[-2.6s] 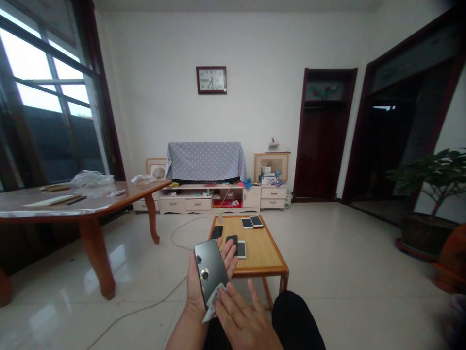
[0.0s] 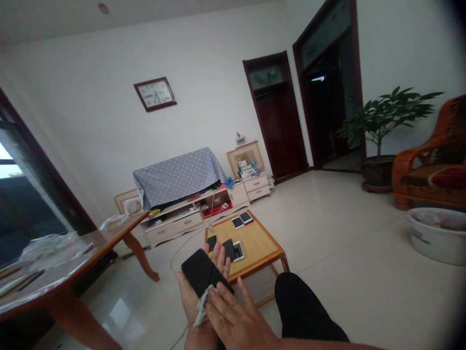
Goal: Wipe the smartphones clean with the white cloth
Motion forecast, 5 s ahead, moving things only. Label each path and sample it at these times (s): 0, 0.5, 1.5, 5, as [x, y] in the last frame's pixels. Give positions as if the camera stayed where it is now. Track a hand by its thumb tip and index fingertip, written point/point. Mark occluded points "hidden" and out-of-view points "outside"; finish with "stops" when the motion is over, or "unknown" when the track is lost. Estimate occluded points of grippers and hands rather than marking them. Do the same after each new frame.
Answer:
white cloth: [203, 304] [210, 284] [198, 295] [195, 272]
black smartphone: [207, 279] [209, 293] hidden hidden
right hand: [216, 333]/[208, 303] [213, 338]/[209, 290] [209, 331]/[201, 291] [196, 328]/[195, 275]

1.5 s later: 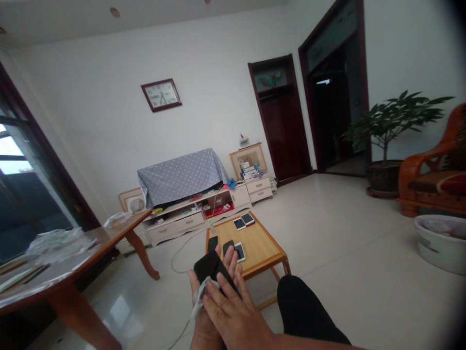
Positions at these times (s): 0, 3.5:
white cloth: [202, 294] [199, 271]
right hand: [212, 331]/[205, 290] [199, 327]/[199, 273]

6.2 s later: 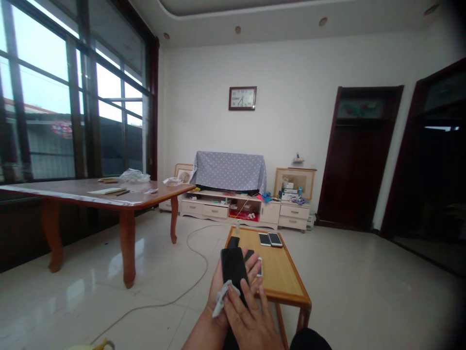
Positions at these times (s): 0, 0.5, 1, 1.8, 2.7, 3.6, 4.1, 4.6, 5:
white cloth: [222, 297] [221, 305] [230, 268] [235, 294] [247, 280] [251, 265] [241, 267] [241, 264] [233, 299]
black smartphone: hidden [227, 277] [232, 285] [236, 282] [242, 289] [248, 293] [246, 294] [245, 296] [242, 277]
right hand: [230, 324]/[222, 300] [232, 319]/[223, 308] [227, 312]/[229, 275] [243, 316]/[236, 296] [243, 333]/[247, 285] [246, 317]/[252, 271] [237, 318]/[243, 269] [237, 311]/[242, 265] [238, 343]/[235, 303]

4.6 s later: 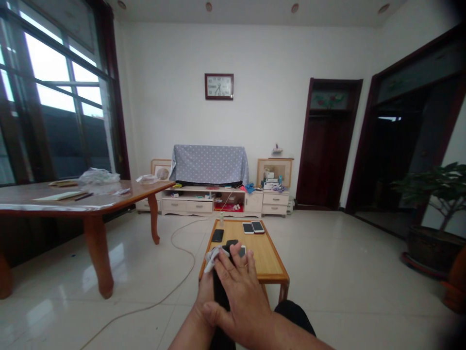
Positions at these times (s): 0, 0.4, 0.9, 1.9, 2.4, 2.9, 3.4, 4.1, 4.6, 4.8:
white cloth: [213, 258] [206, 294] [212, 260] [210, 306] [218, 288] [227, 270] [230, 260] [223, 261] [216, 305] [225, 277]
black smartphone: [219, 288] [216, 270] [219, 290] [211, 273] [214, 273] [220, 281] [226, 280] [226, 285] [216, 273] [218, 282]
left hand: [216, 258]/[236, 246] [205, 249]/[230, 241] [214, 255]/[237, 246] [198, 247]/[221, 237] [205, 248]/[228, 239] [210, 248]/[234, 240] [216, 249]/[242, 243] [217, 254]/[245, 247] [204, 248]/[228, 239] [209, 250]/[233, 242]
right hand: [209, 306]/[214, 259] [211, 336]/[207, 297] [209, 315]/[213, 266] outside/[209, 306] [219, 343]/[220, 288] [225, 322]/[228, 273] [226, 318]/[229, 270] [221, 308]/[224, 262] outside/[217, 306] [224, 329]/[225, 280]

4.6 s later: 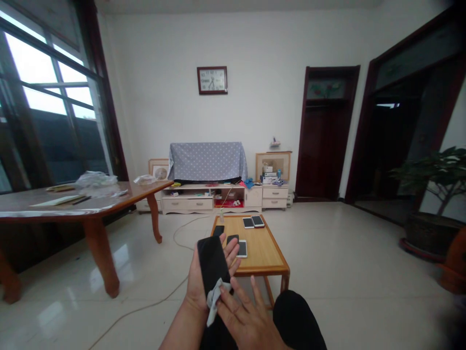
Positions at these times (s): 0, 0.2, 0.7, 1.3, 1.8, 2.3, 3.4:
white cloth: [214, 299] [222, 273] [219, 277] [223, 254] [221, 251] [218, 248] [228, 263]
black smartphone: [213, 269] [216, 278] [217, 278] [221, 277] [221, 279] hidden [227, 257]
left hand: [201, 245]/[225, 235] [206, 247]/[229, 238] [206, 248]/[230, 239] [210, 249]/[237, 241] [211, 250]/[239, 242] unknown
right hand: outside/[215, 301] [222, 323]/[222, 275] [220, 325]/[219, 279] [221, 302]/[222, 263] [218, 300]/[220, 260] [215, 291]/[218, 252] [234, 273]/[229, 272]

